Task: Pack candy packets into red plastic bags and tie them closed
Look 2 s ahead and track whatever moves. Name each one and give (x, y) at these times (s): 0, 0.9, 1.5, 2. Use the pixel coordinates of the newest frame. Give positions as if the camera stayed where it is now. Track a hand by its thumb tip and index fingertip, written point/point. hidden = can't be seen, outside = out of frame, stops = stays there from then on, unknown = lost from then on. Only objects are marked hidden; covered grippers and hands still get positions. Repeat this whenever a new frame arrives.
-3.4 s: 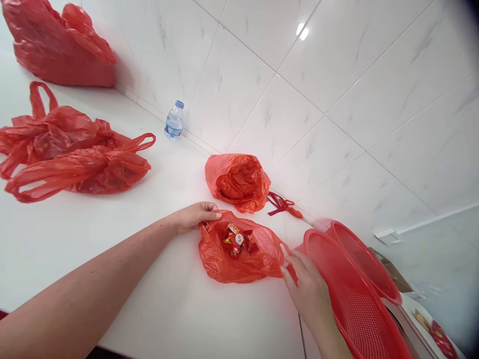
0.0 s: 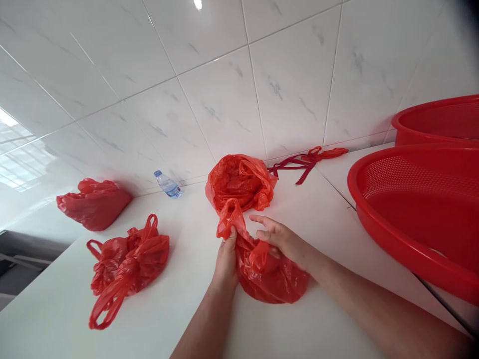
red plastic bag with candy: (263, 261) (271, 265) (279, 263) (282, 249)
left hand: (236, 226)/(245, 236) (248, 231)/(250, 234) (264, 246)/(269, 247) (261, 251)/(264, 255)
right hand: (258, 230)/(249, 219) (274, 213)/(265, 224) (277, 228)/(267, 223) (298, 204)/(295, 199)

